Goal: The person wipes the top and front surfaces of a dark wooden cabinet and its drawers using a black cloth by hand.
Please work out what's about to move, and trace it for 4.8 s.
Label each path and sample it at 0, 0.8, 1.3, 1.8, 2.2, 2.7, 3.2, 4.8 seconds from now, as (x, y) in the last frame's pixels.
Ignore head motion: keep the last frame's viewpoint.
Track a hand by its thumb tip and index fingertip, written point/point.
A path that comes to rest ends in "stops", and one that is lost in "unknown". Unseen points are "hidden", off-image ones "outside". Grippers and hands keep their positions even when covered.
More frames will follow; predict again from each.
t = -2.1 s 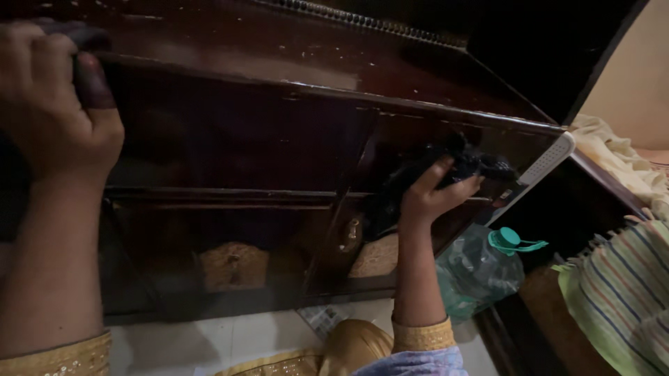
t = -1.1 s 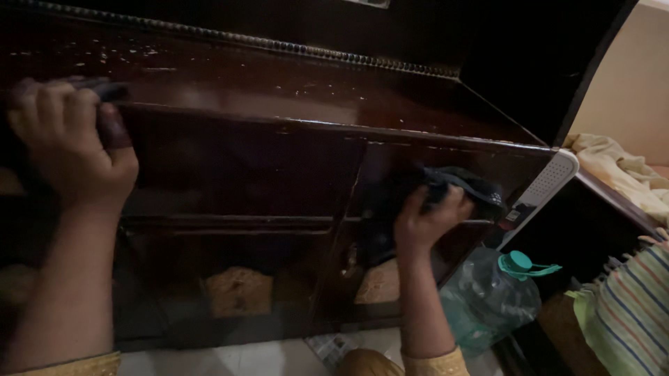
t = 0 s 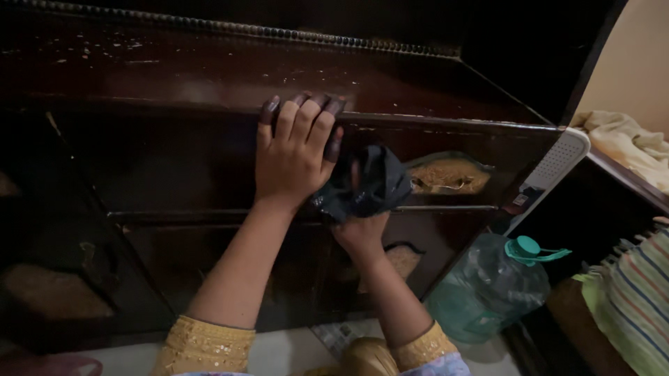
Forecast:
black cloth: (371, 186) (463, 180) (450, 176) (450, 177) (446, 168) (436, 214) (418, 240) (444, 188)
left hand: (339, 131)/(333, 103) (339, 142)/(324, 100) (335, 148)/(322, 94) (334, 148)/(323, 97) (332, 146)/(318, 94) (340, 152)/(329, 104) (331, 143)/(324, 102) (339, 146)/(336, 131)
right hand: (332, 197)/(357, 163) (450, 166)/(477, 156) (430, 164)/(476, 150) (436, 163)/(482, 146) (430, 159)/(472, 133) (458, 210)/(453, 170) (527, 94)/(560, 87) (448, 205)/(476, 162)

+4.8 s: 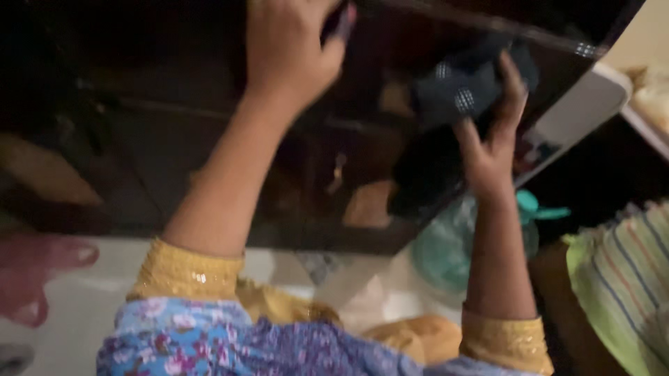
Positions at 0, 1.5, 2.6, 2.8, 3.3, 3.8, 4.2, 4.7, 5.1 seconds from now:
black cloth: (460, 99) (396, 248) (351, 212) (309, 164) (374, 164) (382, 220) (322, 209) (283, 180) (328, 147)
left hand: (339, 16)/outside (373, 240)/(376, 237) (355, 203)/(347, 195) (373, 190)/(364, 167) (411, 188)/(424, 172) (391, 198)/(377, 180) (319, 194)/(306, 186) (346, 171)/(339, 149) (360, 183)/(340, 147)
right hand: (461, 120)/(509, 68) (465, 200)/(453, 231) (437, 202)/(438, 189) (442, 200)/(466, 179) (435, 203)/(465, 177) (431, 204)/(464, 178) stops

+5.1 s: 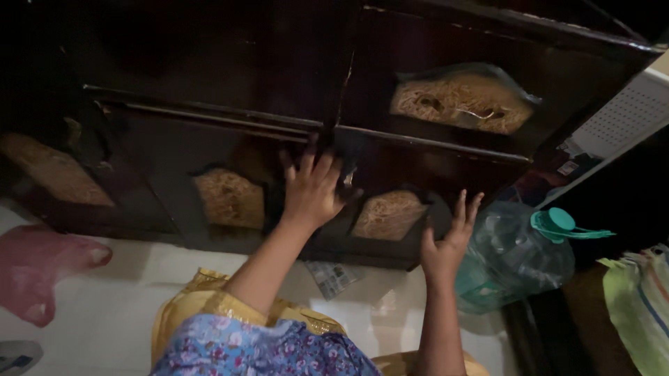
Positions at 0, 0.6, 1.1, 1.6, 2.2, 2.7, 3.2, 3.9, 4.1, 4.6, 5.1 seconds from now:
black cloth: (326, 157) (329, 189) (336, 192) (337, 209) (336, 212) (328, 268) (369, 287) (405, 201) (424, 203) (434, 217) (424, 208)
left hand: (358, 193)/(339, 157) (353, 213)/(334, 186) (343, 215)/(341, 202) (336, 211)/(334, 200) (325, 217)/(330, 202) (316, 275)/(324, 262) (274, 286)/(286, 272) (251, 278)/(260, 265) (254, 278)/(262, 268) stops
right hand: (431, 219)/(465, 190) (430, 220)/(465, 191) (428, 220)/(463, 191) (429, 221)/(466, 193) (427, 221)/(464, 192) (358, 262)/(364, 239) (377, 256)/(365, 238) (400, 212)/(415, 198) (415, 218)/(427, 201) (423, 223)/(436, 208) (414, 218)/(432, 203)

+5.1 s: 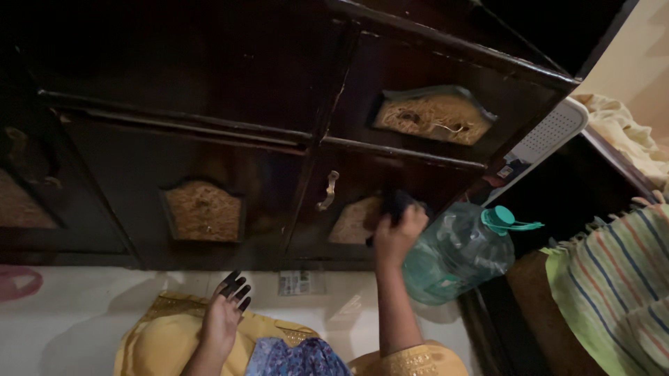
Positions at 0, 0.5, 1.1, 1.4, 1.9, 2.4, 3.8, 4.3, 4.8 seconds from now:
black cloth: (395, 209) (381, 199) (378, 200) (377, 197) (392, 198) (373, 196) (431, 216) (405, 228) (354, 268)
right hand: (387, 219)/(403, 204) (369, 208)/(391, 198) (376, 212)/(370, 195) (376, 214)/(369, 193) (388, 212)/(386, 190) (376, 208)/(366, 192) (429, 209)/(453, 185) (407, 218)/(433, 200) (372, 252)/(391, 251)

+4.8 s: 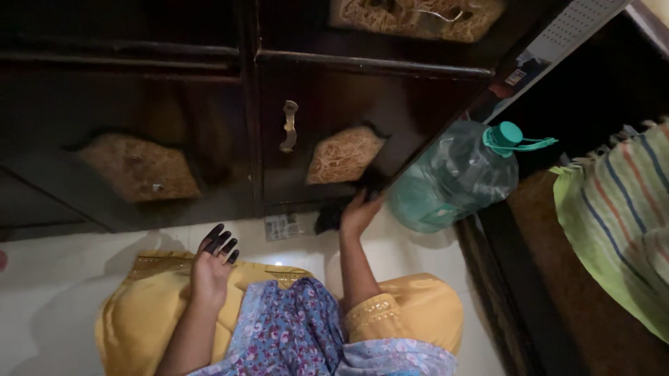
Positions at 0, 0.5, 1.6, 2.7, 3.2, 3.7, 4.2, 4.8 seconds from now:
black cloth: (345, 207) (379, 160) (326, 212) (277, 238) (270, 234) (318, 222) (294, 250) (309, 226)
left hand: (211, 243)/(219, 230) (217, 238)/(223, 225) (216, 243)/(222, 230) (217, 242)/(222, 229) (219, 242)/(226, 227) (225, 240)/(230, 226) (267, 243)/(271, 237) (243, 245)/(246, 233)
right hand: (365, 188)/(386, 184) (399, 139)/(424, 134) (351, 186)/(373, 189) (289, 202)/(309, 200) (287, 196)/(311, 196) (322, 193)/(326, 188) (298, 219)/(297, 214) (342, 196)/(325, 190)

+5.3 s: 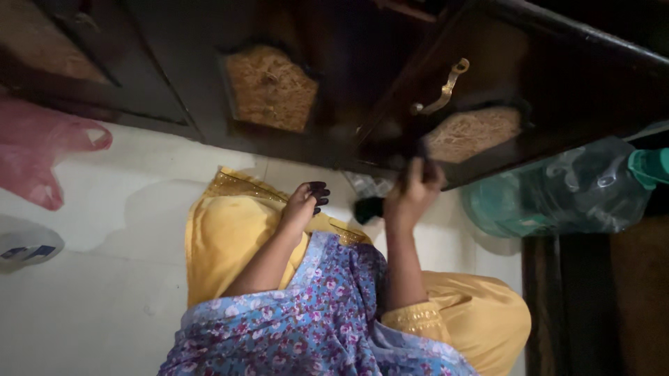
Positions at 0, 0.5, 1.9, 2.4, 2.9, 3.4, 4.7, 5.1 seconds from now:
black cloth: (392, 183) (404, 183) (358, 202) (384, 191) (352, 192) (386, 190) (389, 193) (371, 188)
left hand: (317, 195)/(323, 186) (315, 197)/(322, 189) (354, 187)/(333, 177) (378, 169)/(366, 162) (333, 166)/(337, 165) (374, 172)/(376, 171) (382, 173)/(382, 174) (358, 162)/(353, 164)
right hand: (405, 179)/(415, 156) (401, 182)/(416, 166) (431, 185)/(435, 168) (496, 197)/(497, 185) (501, 193)/(501, 183) (505, 194)/(504, 182) (493, 194)/(490, 183) (494, 191)/(491, 183)

